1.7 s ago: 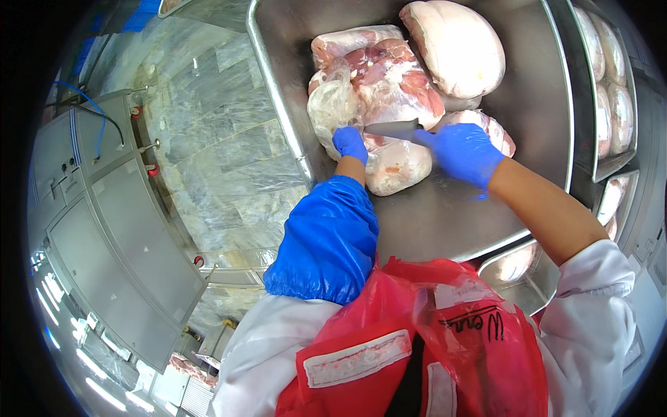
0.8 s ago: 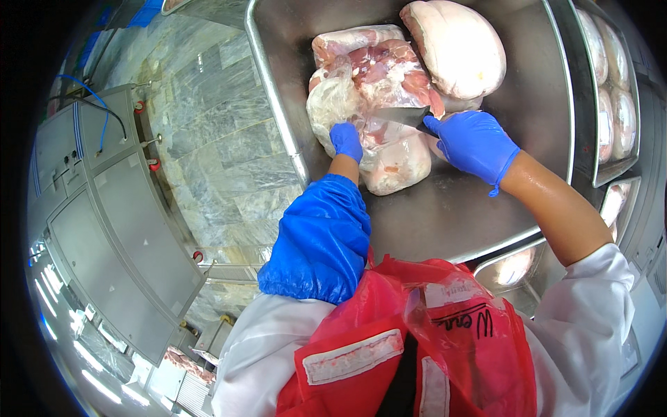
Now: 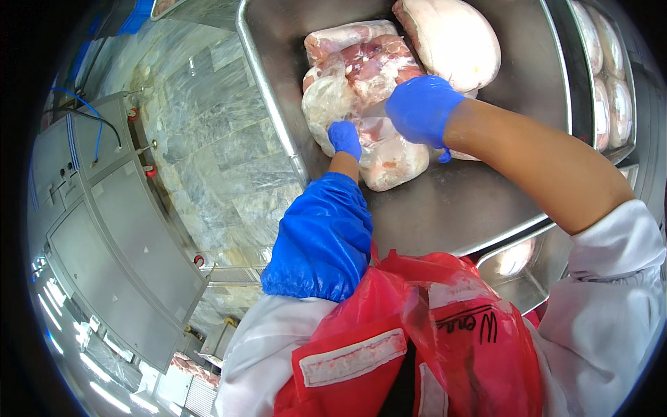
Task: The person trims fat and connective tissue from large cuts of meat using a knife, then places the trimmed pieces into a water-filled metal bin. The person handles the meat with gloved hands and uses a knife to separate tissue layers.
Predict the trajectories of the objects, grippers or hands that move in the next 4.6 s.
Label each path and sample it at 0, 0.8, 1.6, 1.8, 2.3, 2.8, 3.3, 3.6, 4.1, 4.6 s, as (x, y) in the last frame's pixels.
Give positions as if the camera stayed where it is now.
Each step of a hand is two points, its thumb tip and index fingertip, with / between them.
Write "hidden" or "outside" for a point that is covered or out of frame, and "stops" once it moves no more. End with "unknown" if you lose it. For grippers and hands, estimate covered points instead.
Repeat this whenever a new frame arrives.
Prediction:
black-handled butcher knife: (382, 108) (411, 117) (411, 116) (413, 115) (400, 103) (400, 106) (416, 117) (416, 120) (404, 98) (399, 91)
right hand: (413, 122)/(416, 122) (446, 138)/(429, 125) (450, 131)/(433, 122) (452, 124)/(436, 120) (439, 112)/(423, 107) (435, 117)/(416, 109) (450, 127)/(433, 122) (453, 135)/(436, 126) (439, 110)/(422, 98) (436, 100)/(412, 88)

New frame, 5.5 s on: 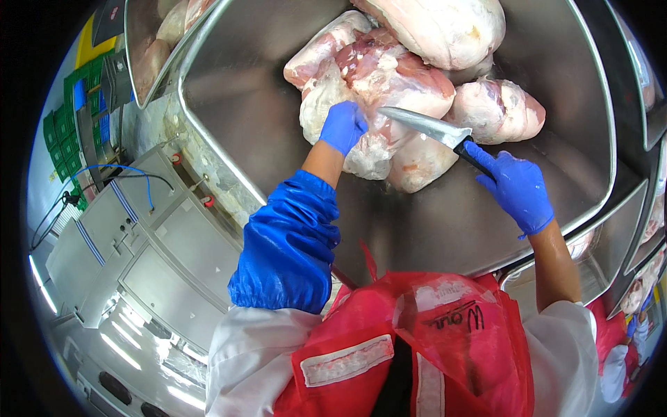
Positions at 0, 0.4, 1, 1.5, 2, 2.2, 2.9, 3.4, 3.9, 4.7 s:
black-handled butcher knife: (442, 131) (437, 144) (432, 221) (390, 212) (371, 195) (364, 184) (363, 179) (377, 185) stops
clear plastic meat wrap: (344, 130) (351, 135) (353, 132) (328, 123) (339, 121) (337, 117) (330, 120) (331, 120) (327, 118) (326, 116)
left hand: (352, 104)/(353, 109) (342, 101)/(339, 98) (340, 119)/(356, 112) (342, 100)/(351, 77) (375, 105)/(379, 104) (374, 102)/(376, 101) (371, 100)/(369, 98) (369, 99)/(368, 99) (365, 91)/(365, 91) (357, 89)/(358, 90)
right hand: (485, 178)/(472, 144) (475, 196)/(466, 163) (430, 274)/(444, 251) (397, 258)/(413, 237) (368, 260)/(381, 227) (355, 251)/(369, 219) (349, 248)/(369, 215) (376, 246)/(386, 215) (379, 241)/(389, 207) (370, 239)/(390, 209)

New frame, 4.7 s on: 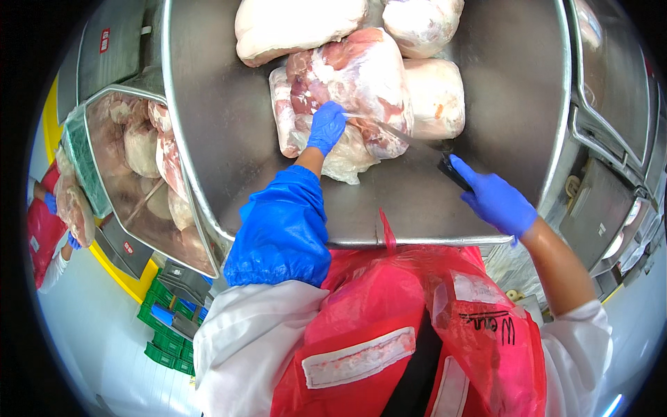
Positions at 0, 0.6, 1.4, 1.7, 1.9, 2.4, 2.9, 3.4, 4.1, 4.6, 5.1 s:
right hand: (468, 199)/(456, 161) (466, 183)/(462, 158) (448, 180)/(442, 153) (474, 192)/(463, 162) (476, 183)/(460, 154) (473, 178)/(461, 156) (472, 176)/(466, 159) (466, 187)/(461, 166) (465, 177)/(460, 159) (468, 182)/(465, 166) (465, 173)/(464, 164)

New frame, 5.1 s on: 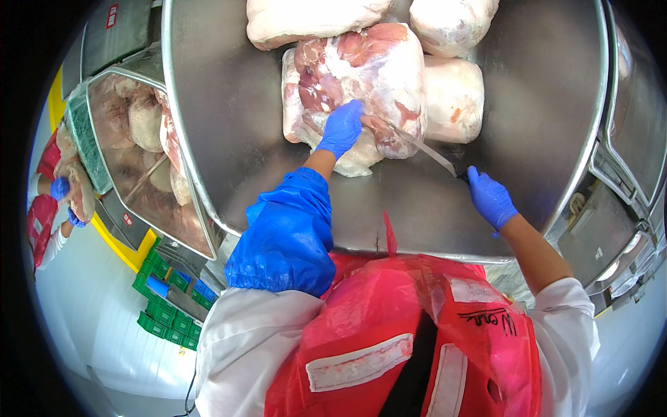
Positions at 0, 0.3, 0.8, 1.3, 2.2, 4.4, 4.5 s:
black-handled butcher knife: (439, 160) (441, 160) (437, 160) (444, 164) (426, 139) (410, 103) (411, 101)
clear plastic meat wrap: (357, 152) (357, 152) (357, 151) (352, 151) (351, 146) (338, 140) (339, 140)
left hand: (359, 111)/(359, 109) (357, 110)/(357, 107) (357, 110)/(357, 108) (351, 110)/(351, 109) (331, 128)/(333, 129) (349, 124)/(336, 127) (351, 124)/(339, 126)
right hand: (474, 185)/(474, 176) (479, 195)/(474, 167) (469, 192)/(467, 170) (476, 198)/(476, 183) (479, 181)/(460, 146) (466, 110)/(433, 91) (465, 109)/(433, 90)

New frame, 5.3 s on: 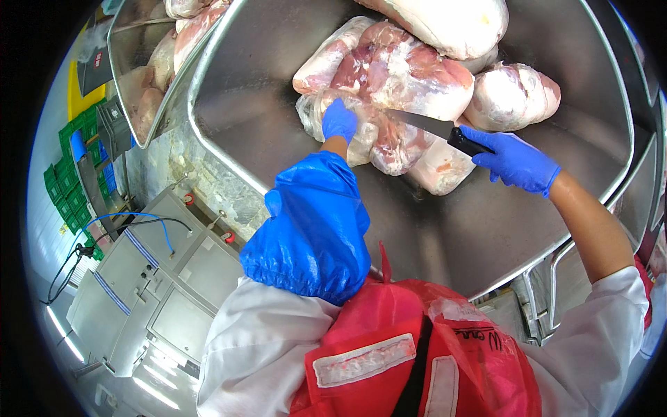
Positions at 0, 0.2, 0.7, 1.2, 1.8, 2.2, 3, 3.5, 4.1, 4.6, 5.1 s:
black-handled butcher knife: (439, 128) (431, 150) (431, 141) (428, 154) (441, 157) (439, 157) (438, 161) (439, 165) (448, 167) (485, 172) (479, 233)
clear plastic meat wrap: (333, 125) (335, 125) (333, 124) (337, 126) (347, 129) (350, 137) (343, 138) (345, 139) (347, 137) (355, 142) (364, 173)
large red, fat-marbled meat cut: (401, 92) (401, 92) (401, 92) (401, 92) (401, 92) (401, 92) (401, 92) (401, 92) (401, 92) (393, 97) (413, 130)
left hand: (348, 111)/(340, 104) (355, 113)/(347, 105) (351, 111)/(342, 101) (351, 112)/(345, 101) (350, 105)/(352, 105) (351, 106)/(351, 89) (372, 119)/(371, 117) (359, 115)/(354, 99) (351, 125)/(333, 101) (345, 132)/(349, 129) (341, 137)/(343, 131)
right hand: (477, 166)/(461, 131) (465, 188)/(456, 156) (470, 186)/(460, 148) (459, 197)/(455, 164) (473, 205)/(469, 170) (472, 208)/(465, 167) (469, 212)/(465, 172) (470, 214)/(465, 174) (477, 218)/(472, 178) (484, 239)/(494, 203) (478, 284)/(492, 254)

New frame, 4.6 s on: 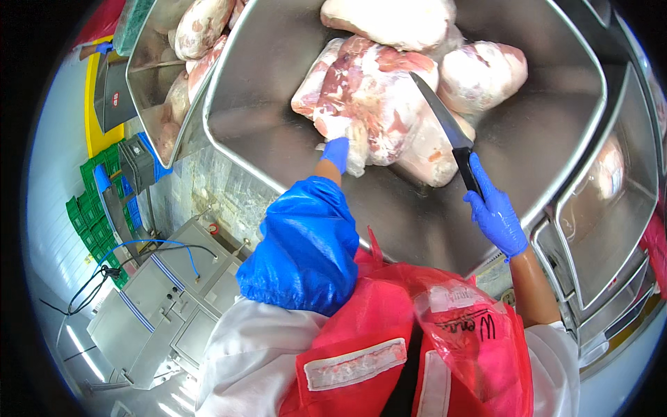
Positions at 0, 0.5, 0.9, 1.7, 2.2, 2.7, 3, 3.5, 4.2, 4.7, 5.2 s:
black-handled butcher knife: (453, 131) (460, 189) (415, 179) (390, 151) (405, 139) (424, 173) (375, 105) (341, 57) (469, 17) hidden outside
clear plastic meat wrap: (350, 149) (354, 168) (327, 147) (320, 145) (331, 161) (331, 178) (346, 186) (343, 165) (383, 44) (562, 188) (549, 395)
large red, fat-marbled meat cut: (371, 99) (375, 109) (369, 101) (370, 102) (367, 102) (362, 109) (360, 105) (376, 116) stops
left hand: (339, 142)/(343, 139) (324, 136)/(328, 133) (319, 141)/(310, 133) (347, 131)/(339, 138) (333, 162)/(331, 163) (327, 175)/(330, 181) (337, 183)/(345, 187) (341, 161)/(352, 164) unknown
right hand: (471, 198)/(472, 160) (479, 248)/(482, 210) (445, 230)/(437, 191) (426, 194)/(413, 160) (449, 183)/(432, 148) (454, 229)/(440, 195) (385, 189)/(379, 155) (346, 120)/(349, 113) unknown

